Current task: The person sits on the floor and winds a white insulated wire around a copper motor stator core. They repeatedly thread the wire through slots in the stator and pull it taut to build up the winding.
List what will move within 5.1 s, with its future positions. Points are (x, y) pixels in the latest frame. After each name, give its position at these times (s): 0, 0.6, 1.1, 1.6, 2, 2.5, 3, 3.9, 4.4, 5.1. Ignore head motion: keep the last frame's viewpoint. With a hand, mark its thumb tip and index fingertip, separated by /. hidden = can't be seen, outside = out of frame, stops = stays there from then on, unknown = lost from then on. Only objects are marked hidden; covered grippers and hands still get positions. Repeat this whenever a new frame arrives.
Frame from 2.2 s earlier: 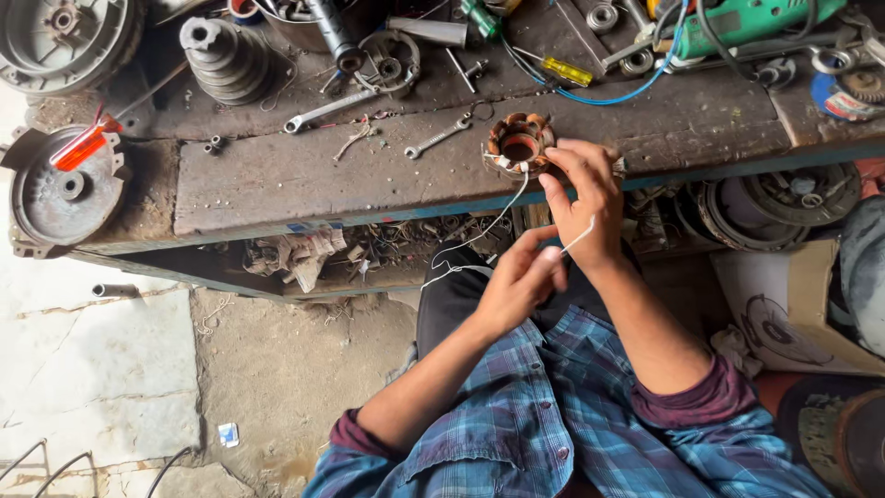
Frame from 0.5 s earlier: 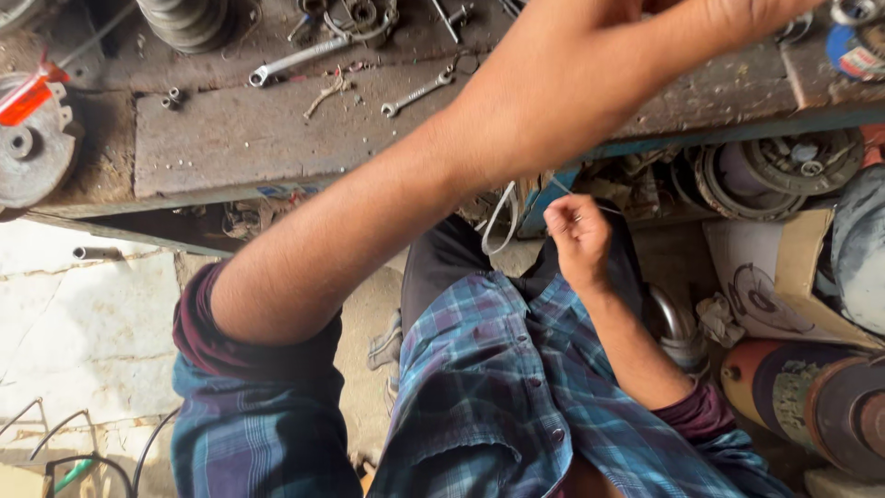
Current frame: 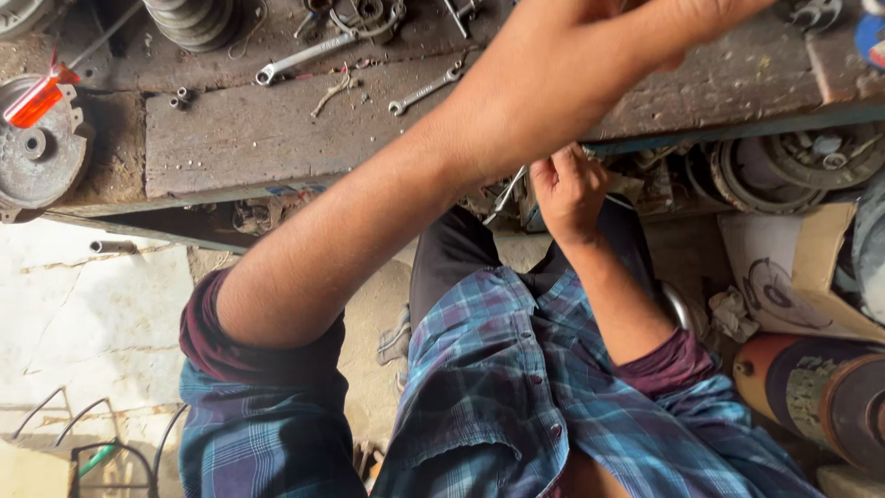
white insulated wire: (506, 196) (668, 239) (554, 176) (577, 201) (601, 217) (615, 216) (615, 224) (622, 220) (622, 217) (623, 232)
left hand: (715, 20)/outside (617, 87)/(596, 109) (598, 256)/(580, 209) (572, 209)/(552, 154) (553, 187)/(522, 133) (542, 175)/(531, 134) (538, 132)/(535, 113) (530, 119)/(528, 103) (516, 118)/(514, 106) (539, 146)/(537, 97)
right hand: (538, 152)/(547, 153) (841, 347)/(855, 343) (596, 224)/(622, 197) (640, 278)/(635, 276) (670, 299)/(666, 302) (707, 306)/(698, 309) (717, 308)/(709, 308) (723, 310)/(712, 310) (724, 310)/(713, 310) (729, 323)/(718, 323)

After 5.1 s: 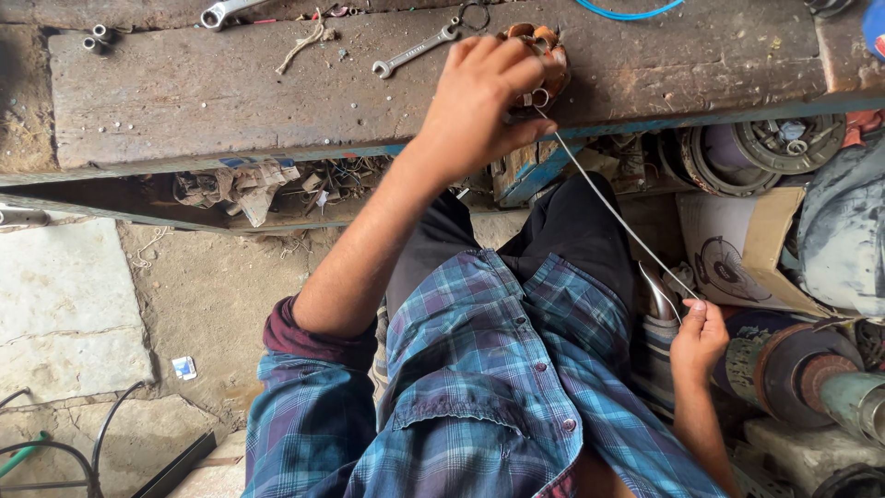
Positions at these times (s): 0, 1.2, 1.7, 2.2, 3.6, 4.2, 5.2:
white insulated wire: (615, 214) (612, 207) (615, 207) (622, 201) (627, 221) (678, 227) (620, 224)
left hand: (549, 123)/(553, 67) (545, 121)/(530, 97) (530, 113)/(523, 90) (526, 113)/(520, 95) (523, 119)/(524, 83) (524, 112)/(521, 82) (596, 253)/(608, 204)
right hand: (698, 301)/(687, 300) (699, 298)/(687, 298) (701, 299)/(687, 298) (712, 301)/(699, 302) (750, 301)/(743, 298) (878, 366)/(880, 381) (687, 282)/(678, 289)

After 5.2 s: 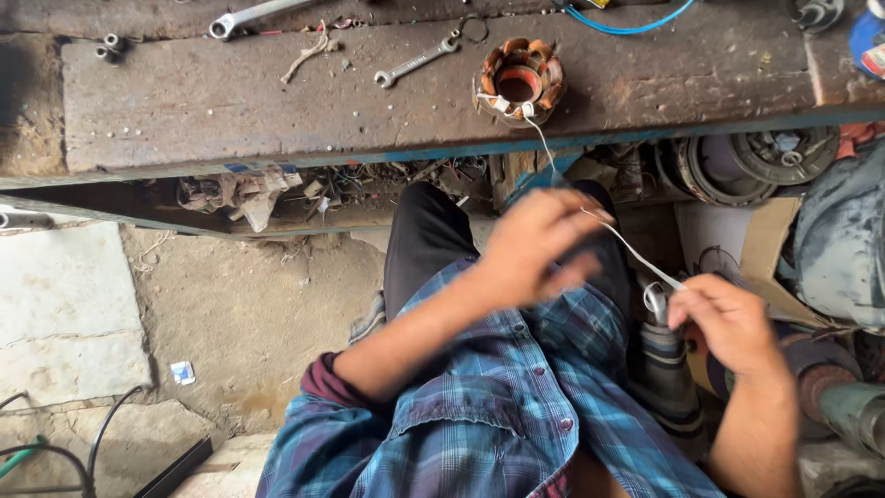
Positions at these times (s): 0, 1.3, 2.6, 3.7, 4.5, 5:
white insulated wire: (615, 235) (554, 157) (552, 175) (551, 172) (560, 172) (560, 178)
left hand: (592, 264)/(603, 216) (506, 253)/(494, 238) (532, 133)/(525, 116) (533, 125)/(533, 109) (539, 120)/(533, 102) (529, 126)/(531, 100)
right hand: (681, 293)/(672, 300) (574, 186)/(561, 189) (557, 201)/(548, 197) (553, 210)/(543, 208) (572, 211)/(561, 207) (573, 225)/(560, 219)

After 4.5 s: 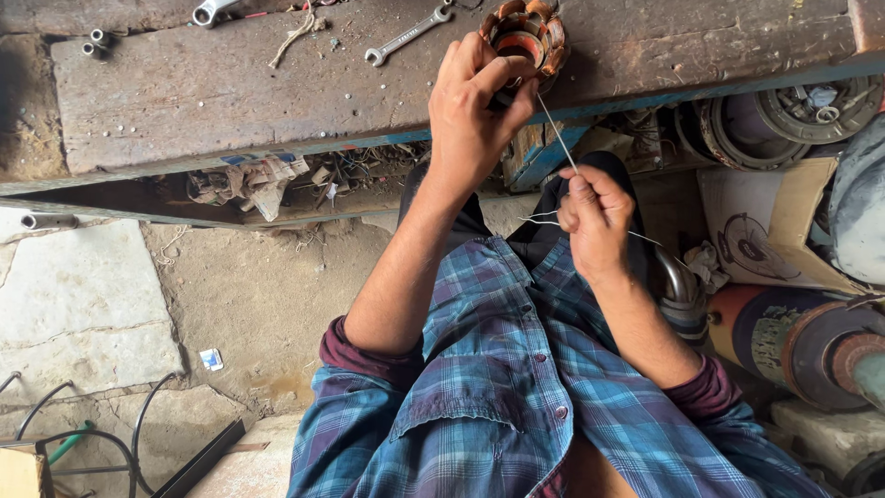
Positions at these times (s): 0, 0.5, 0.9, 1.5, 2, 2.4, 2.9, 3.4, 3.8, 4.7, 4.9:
white insulated wire: (560, 141) (560, 147) (566, 147) (591, 121) (556, 190) (562, 204) (563, 251) (546, 194) (529, 191) (574, 210) (551, 201)
left hand: (534, 84)/(526, 65) (523, 93)/(524, 64) (537, 87)/(528, 67) (527, 96)/(514, 32) (509, 161)/(500, 147) (618, 291)/(624, 241) (541, 221)/(515, 187) (379, 148)/(399, 162) (591, 244)/(578, 237) (510, 190)/(518, 198) (443, 167)/(428, 200)
right hand: (576, 182)/(564, 179) (576, 197)/(563, 192) (582, 197)/(569, 193) (637, 175)/(618, 147) (654, 257)/(640, 254) (639, 260)/(632, 261) (663, 249)/(655, 249) (721, 224)/(708, 216) (606, 230)/(602, 213) (644, 229)/(645, 216) (683, 236)/(669, 232)

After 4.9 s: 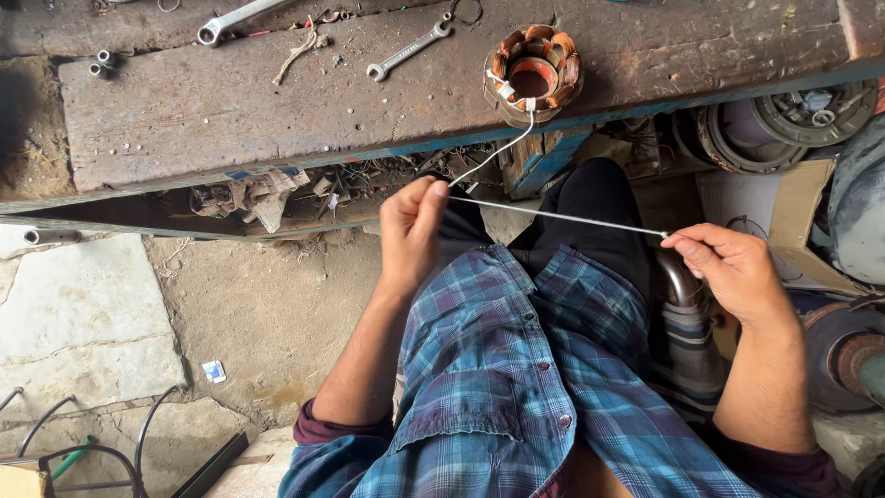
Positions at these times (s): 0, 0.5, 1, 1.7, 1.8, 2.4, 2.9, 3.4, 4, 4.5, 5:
white insulated wire: (546, 213) (622, 257) (526, 209) (517, 203) (518, 199) (514, 151) (522, 110) (502, 105) (456, 200) (493, 166) (565, 131)
left hand: (439, 184)/(426, 216) (529, 295)/(516, 280) (490, 282)/(482, 258) (486, 276)/(481, 254) (486, 275)/(481, 255) (513, 232)/(495, 201) (545, 182)/(520, 138) (546, 162)/(547, 143) (468, 188)/(475, 194) outside outside/(541, 17)
right hand: (676, 244)/(663, 240) (783, 112)/(779, 90) (605, 42)/(603, 32) (591, 28)/(583, 28) (592, 26)/(583, 28) (538, 4)/(532, 28) (509, 72)/(501, 46) (550, 80)/(557, 71) (571, 136)/(572, 172) (557, 233)/(555, 251) (763, 280)/(760, 291)

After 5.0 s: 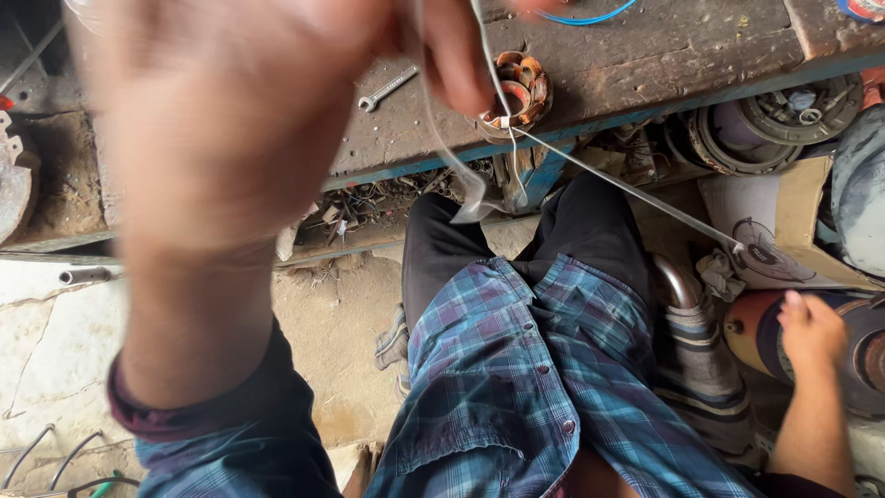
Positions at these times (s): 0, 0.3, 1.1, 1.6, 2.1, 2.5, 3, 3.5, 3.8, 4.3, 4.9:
white insulated wire: (553, 149) (559, 192) (599, 181) (678, 217) (563, 189) (538, 181) (580, 196) (587, 196) (590, 206) (601, 204) (609, 198)
left hand: (406, 28)/(452, 65) (440, 81)/(470, 80) unknown
right hand: (783, 286)/(783, 298) (752, 310)/(806, 306) (685, 237)/(674, 239) (859, 297)/(852, 290) (615, 200)/(621, 177) (566, 230)/(559, 245) (630, 249)/(616, 262) (657, 255)/(643, 267) (666, 251)/(652, 264) (671, 253)/(656, 264) (687, 257)/(673, 268)

